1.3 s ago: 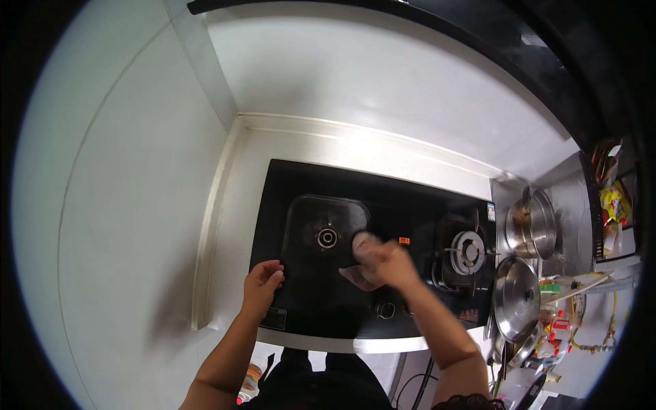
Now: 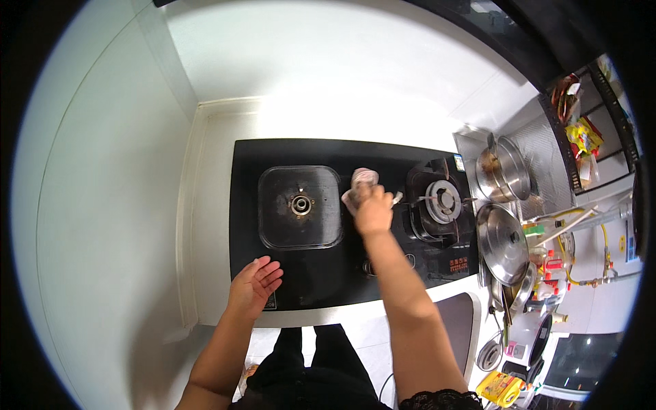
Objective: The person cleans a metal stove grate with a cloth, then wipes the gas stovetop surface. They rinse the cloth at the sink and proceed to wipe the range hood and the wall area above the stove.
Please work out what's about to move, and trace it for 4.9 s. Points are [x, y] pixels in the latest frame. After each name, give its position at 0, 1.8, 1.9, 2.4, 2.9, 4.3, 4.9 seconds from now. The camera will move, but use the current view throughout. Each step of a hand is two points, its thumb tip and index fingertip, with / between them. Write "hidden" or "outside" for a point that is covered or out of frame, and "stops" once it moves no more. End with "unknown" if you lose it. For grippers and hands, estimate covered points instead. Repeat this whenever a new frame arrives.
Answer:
pinkish-gray cleaning cloth: [362, 189] [228, 131] [250, 125] [263, 117] [331, 131] [236, 130] [232, 125]
left hand: [256, 260]/[267, 259] [233, 261]/[238, 257] [226, 263]/[231, 258] [228, 216]/[214, 200] [243, 206]/[228, 183] [242, 207]/[230, 181] [237, 199]/[221, 187]
right hand: [359, 204]/[362, 185] [243, 121]/[240, 112] [252, 119]/[252, 109] [280, 111]/[275, 95] [341, 141]/[329, 139] [249, 118]/[252, 114] [235, 139]/[233, 125]

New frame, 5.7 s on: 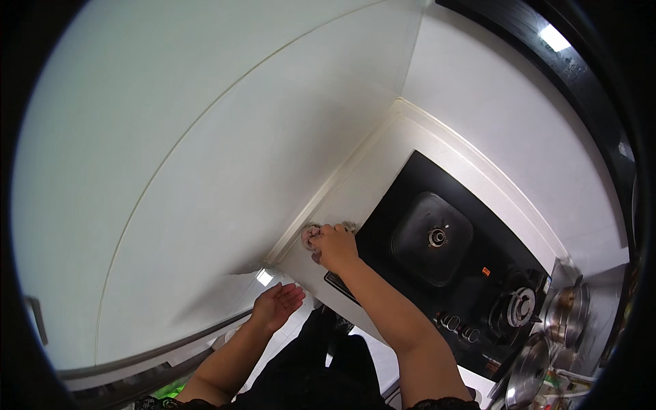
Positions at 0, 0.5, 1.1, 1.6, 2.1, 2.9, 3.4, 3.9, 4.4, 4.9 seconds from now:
pinkish-gray cleaning cloth: [317, 237] [311, 239] [386, 267] [435, 330] [473, 257] [474, 247] [467, 251] [465, 200] [432, 271] [385, 219]
left hand: [279, 284]/[293, 287] [291, 270]/[309, 280] [295, 270]/[307, 277] [329, 302]/[343, 312] [342, 314]/[356, 325] [348, 318]/[360, 328] stops
right hand: [321, 252]/[315, 241] [313, 256]/[302, 244] [378, 285]/[375, 266] [420, 347]/[433, 333] [471, 274]/[483, 262] [482, 247]/[486, 237] [455, 265]/[459, 245] [466, 214]/[462, 199] [415, 289]/[420, 268] [395, 242]/[381, 233]

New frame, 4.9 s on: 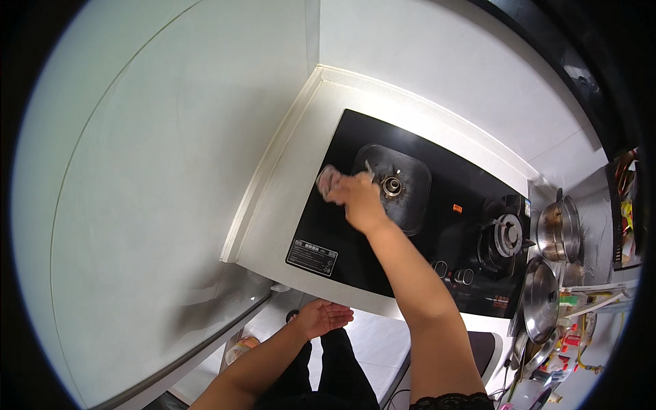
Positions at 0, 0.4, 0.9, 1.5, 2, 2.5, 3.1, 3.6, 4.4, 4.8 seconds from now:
pinkish-gray cleaning cloth: [333, 183] [389, 263] [331, 261] [348, 282] [492, 319] [402, 304] [421, 305] [343, 283] [252, 254] [246, 261]
left hand: [329, 300]/[346, 308] [327, 295]/[345, 303] [322, 292]/[339, 297] [322, 287]/[337, 289] [317, 283]/[333, 291] [337, 295]/[353, 301] [329, 291]/[346, 298] [305, 282]/[323, 287] [249, 265]/[257, 261] [246, 267]/[253, 261]
right hand: [351, 205]/[334, 199] [388, 285]/[385, 268] [342, 285]/[332, 272] [343, 299]/[348, 294] [485, 322]/[494, 318] [385, 306]/[401, 299] [416, 313]/[429, 306] [340, 295]/[353, 285] [258, 265]/[254, 251] [255, 274]/[248, 259]

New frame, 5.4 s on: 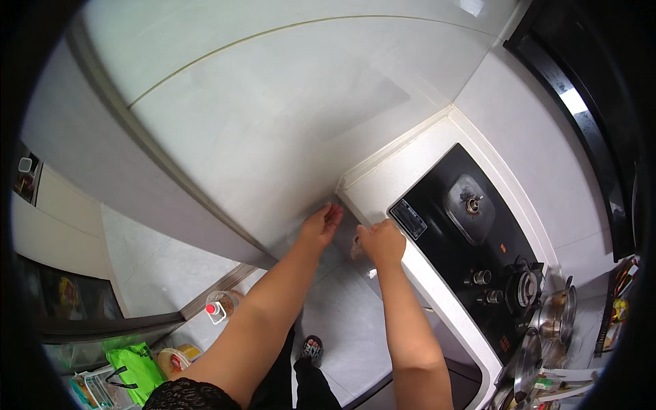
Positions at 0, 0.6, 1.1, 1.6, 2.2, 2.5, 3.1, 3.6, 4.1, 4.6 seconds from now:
pinkish-gray cleaning cloth: [358, 247] [356, 231] [357, 270] [220, 336] [167, 376] [175, 374] [177, 371] [167, 379] [167, 377] outside
left hand: [328, 203]/[331, 204] [339, 199]/[338, 203] [317, 240]/[314, 245] [200, 332]/[202, 336] [166, 378]/[169, 378] [167, 375]/[174, 369] [164, 378]/[171, 374] [161, 381]/[167, 377] [145, 381]/[151, 376] outside
right hand: [360, 228]/[367, 234] [361, 226]/[367, 228] [361, 265]/[365, 267] [226, 321]/[223, 320] [163, 365]/[165, 366] [173, 367]/[174, 367] [174, 368]/[176, 365] [167, 377]/[168, 375] [169, 375]/[170, 372] outside

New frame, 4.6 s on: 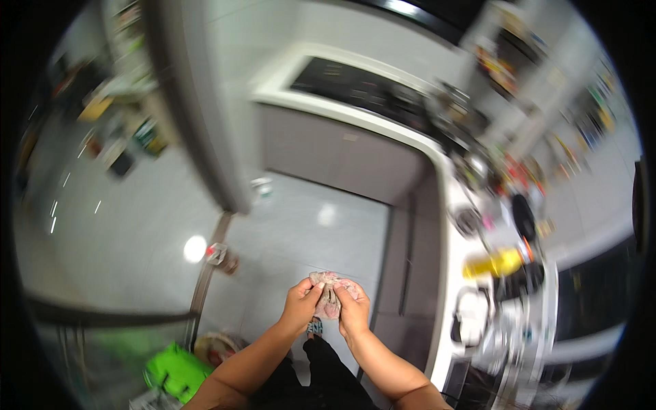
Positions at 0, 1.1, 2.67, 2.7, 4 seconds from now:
pinkish-gray cleaning cloth: [329, 292] [470, 400] [468, 393] stops
left hand: [321, 285]/[329, 281] [479, 393]/[476, 394] [472, 392]/[466, 396] [471, 392]/[466, 396] [485, 386]/[485, 384]
right hand: [338, 287]/[338, 283] [479, 402]/[478, 397] [464, 396]/[465, 397] [463, 396]/[464, 397] [459, 406]/[464, 403]

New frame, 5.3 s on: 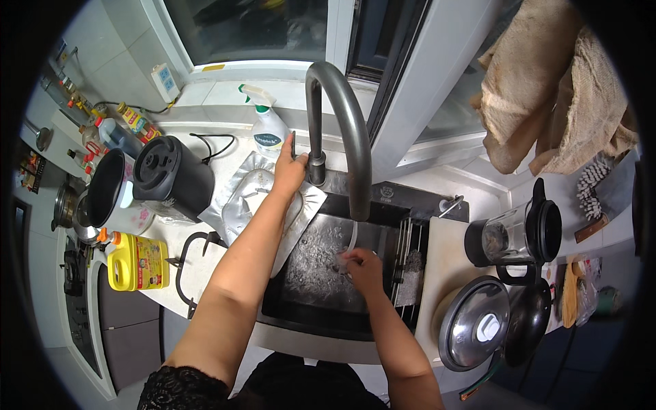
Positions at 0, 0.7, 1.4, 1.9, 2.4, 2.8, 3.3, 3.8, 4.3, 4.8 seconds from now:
pinkish-gray cleaning cloth: [348, 262] [342, 280] [339, 282] [343, 291] [345, 295] [342, 291] [344, 277] [349, 273] [368, 274] [347, 260]
left hand: [304, 154]/[288, 136] [328, 266]/[342, 268] [346, 301]/[338, 299] [349, 307]/[354, 302] [353, 312]/[342, 309] [352, 299]/[345, 298] [348, 299]/[346, 295] [327, 275]/[327, 276] [342, 252]/[345, 249] [297, 263]/[300, 258]
right hand: [349, 263]/[345, 255] [360, 261]/[344, 261] [337, 272]/[343, 269] [343, 279]/[342, 257] [337, 265]/[340, 281] [338, 263]/[344, 279] [346, 272]/[348, 264] [374, 274]/[373, 267] [389, 255]/[381, 234] [407, 239]/[402, 231]

